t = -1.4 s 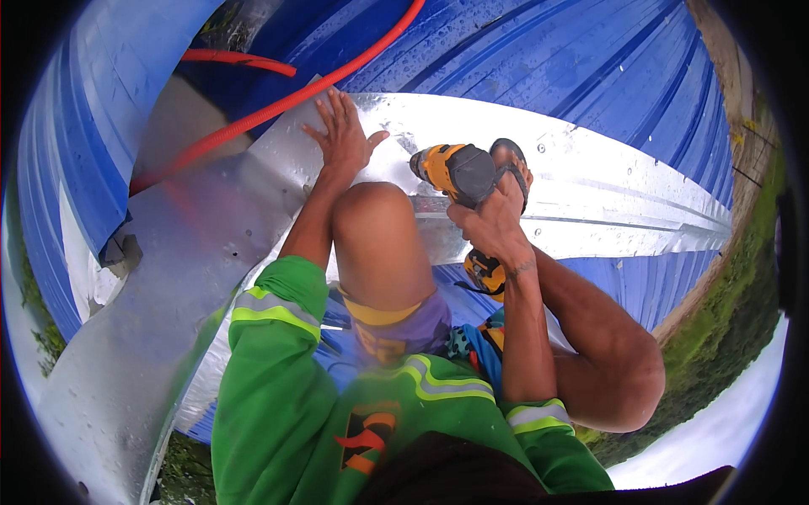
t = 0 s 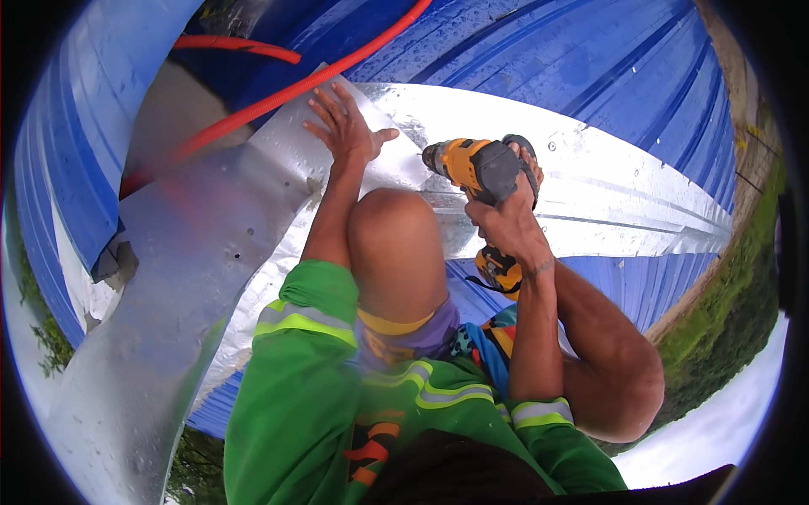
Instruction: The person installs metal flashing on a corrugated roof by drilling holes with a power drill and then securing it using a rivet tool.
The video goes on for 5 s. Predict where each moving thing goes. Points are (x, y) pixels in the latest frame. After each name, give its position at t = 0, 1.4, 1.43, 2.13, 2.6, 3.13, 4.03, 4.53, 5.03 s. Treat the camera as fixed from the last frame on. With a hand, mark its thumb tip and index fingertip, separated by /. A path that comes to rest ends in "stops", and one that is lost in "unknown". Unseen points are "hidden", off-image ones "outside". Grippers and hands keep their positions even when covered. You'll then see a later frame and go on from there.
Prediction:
yellow and black cordless drill: (485, 178) (456, 168) (455, 168) (436, 143) (426, 145) (419, 142) (400, 134) (398, 129) (413, 122)
left hand: (396, 132)/(333, 85) (382, 134)/(330, 72) (381, 133)/(329, 73) (374, 126)/(328, 75) (372, 126)/(326, 76) (369, 132)/(322, 81) (365, 130)/(299, 82) (356, 129)/(295, 78) (355, 125)/(297, 79)
right hand: (471, 207)/(479, 180) (445, 194)/(453, 185) (444, 195)/(452, 184) (426, 179)/(438, 170) (417, 177)/(433, 171) (413, 177)/(429, 165) (405, 177)/(405, 172) (390, 170)/(405, 169) (399, 175)/(405, 162)

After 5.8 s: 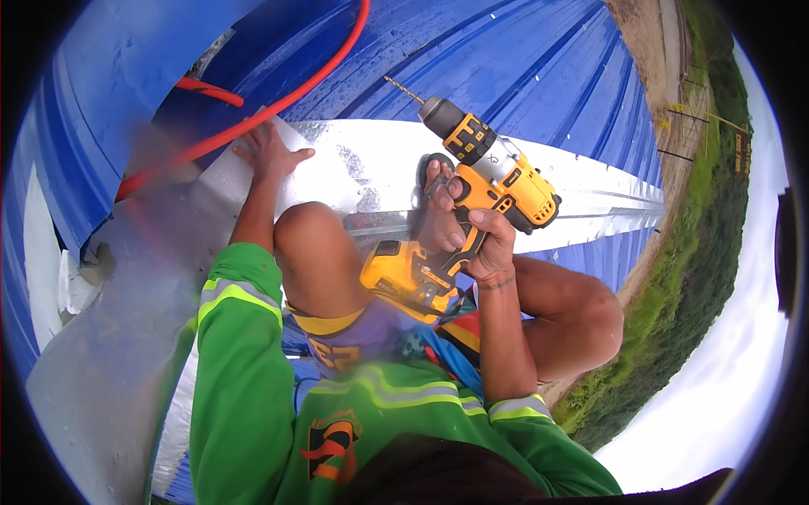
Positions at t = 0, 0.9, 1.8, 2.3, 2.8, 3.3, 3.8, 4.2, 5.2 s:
yellow and black cordless drill: (487, 192) (479, 190) (395, 159) (371, 152) (348, 154) (360, 148) (365, 145) (357, 149) (354, 156)
right hand: (482, 216)/(458, 190) (460, 196)/(487, 191) (390, 188)/(395, 196) (363, 180)/(376, 187) (348, 183)/(357, 180) (352, 179)/(359, 175) (354, 179)/(356, 172) (351, 182)/(359, 181) (348, 188)/(361, 184)

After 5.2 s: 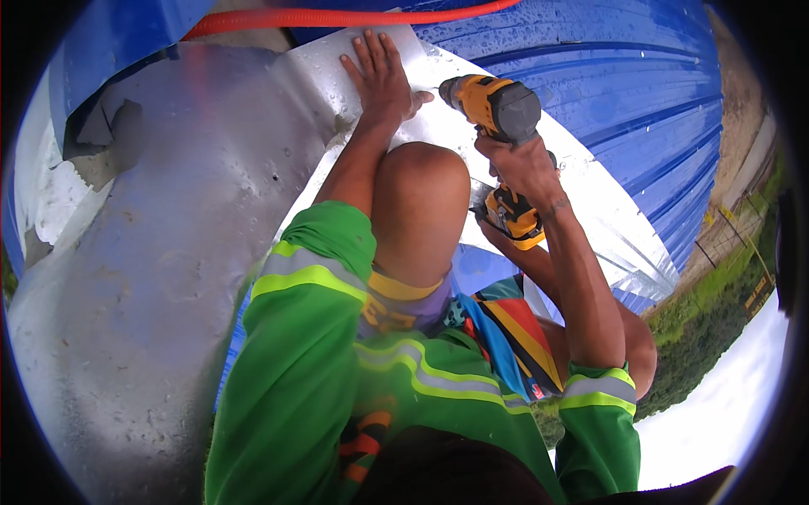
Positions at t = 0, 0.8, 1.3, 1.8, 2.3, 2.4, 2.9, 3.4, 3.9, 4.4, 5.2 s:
yellow and black cordless drill: (501, 116) (503, 110) (495, 78) (500, 87) (503, 95) (504, 95) (505, 96) (504, 97) (506, 93) (506, 97) (505, 101)
right hand: (482, 144)/(490, 145) (483, 141)/(490, 140) (481, 115)/(487, 118) (485, 121)/(492, 119) (486, 128)/(490, 124) (486, 128)/(490, 126) (486, 128)/(490, 127) (485, 129)/(491, 130) (487, 123)/(493, 127) (486, 126)/(494, 132) (485, 127)/(494, 135)

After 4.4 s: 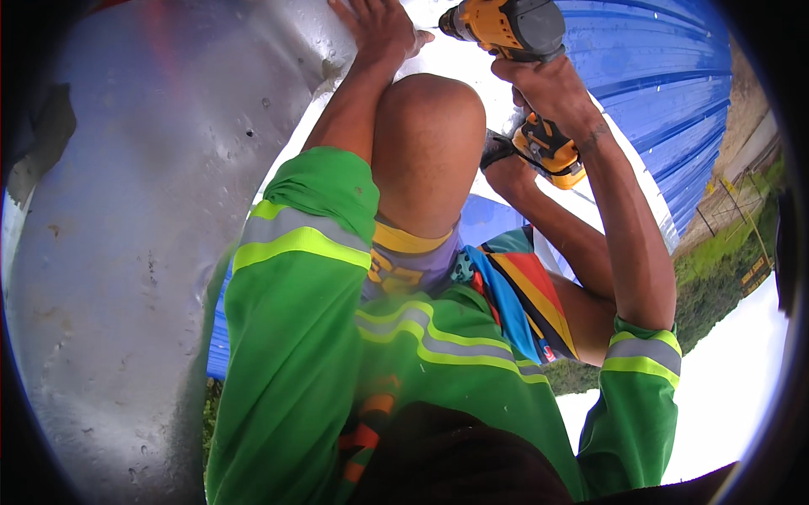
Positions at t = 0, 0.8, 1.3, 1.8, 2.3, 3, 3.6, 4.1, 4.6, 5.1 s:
yellow and black cordless drill: (518, 35) (518, 39) (515, 40) (518, 34) (517, 35) (510, 37) (631, 168) (664, 226) (697, 370) (695, 454)
right hand: (495, 65)/(504, 72) (495, 66)/(504, 75) (494, 68)/(499, 68) (498, 62)/(506, 66) (498, 63)/(506, 69) (490, 62)/(497, 64) (608, 169)/(601, 127) (642, 229)/(663, 175) (649, 281)/(685, 255) (687, 393)/(711, 366)

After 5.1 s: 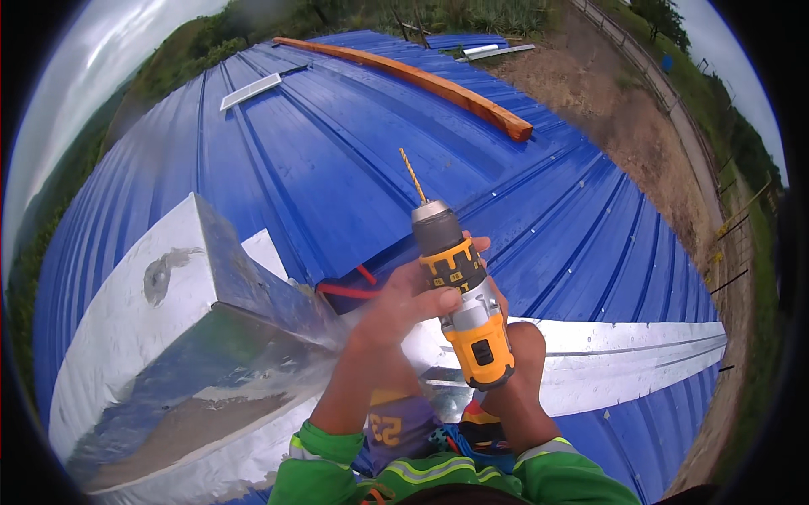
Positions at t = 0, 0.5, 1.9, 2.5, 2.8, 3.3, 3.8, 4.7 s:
left hand: (461, 295)/(476, 240) (451, 290)/(462, 232) (464, 280)/(483, 252) (455, 275)/(482, 259) unknown
right hand: (473, 321)/(474, 304) (480, 321)/(479, 304) (486, 327)/(485, 306) (481, 322)/(478, 301) (481, 324)/(477, 302) (469, 311)/(465, 290) (468, 310)/(464, 288) (455, 307)/(452, 285)

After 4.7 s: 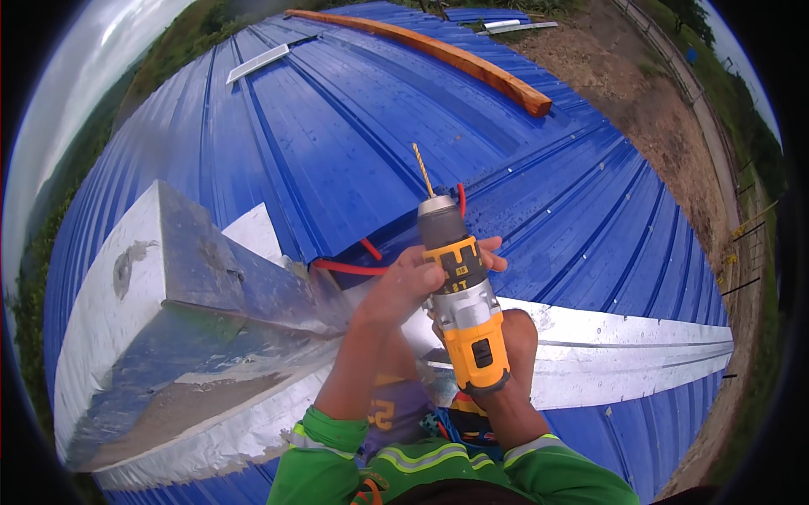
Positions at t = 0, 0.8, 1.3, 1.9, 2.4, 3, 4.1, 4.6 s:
yellow and black cordless drill: (464, 306) (477, 329) (453, 308) (455, 306) (451, 298) (449, 300) (463, 314) (462, 315)
left hand: (436, 272)/(490, 262) (412, 301)/(407, 293) (421, 312)/(398, 283) stops
right hand: (452, 292)/(451, 267) (464, 340)/(470, 332) (441, 320)/(447, 318) (446, 320)/(454, 321) (444, 314)/(449, 315) (441, 316)/(446, 315) (434, 303)/(439, 299) (438, 302)/(443, 304)

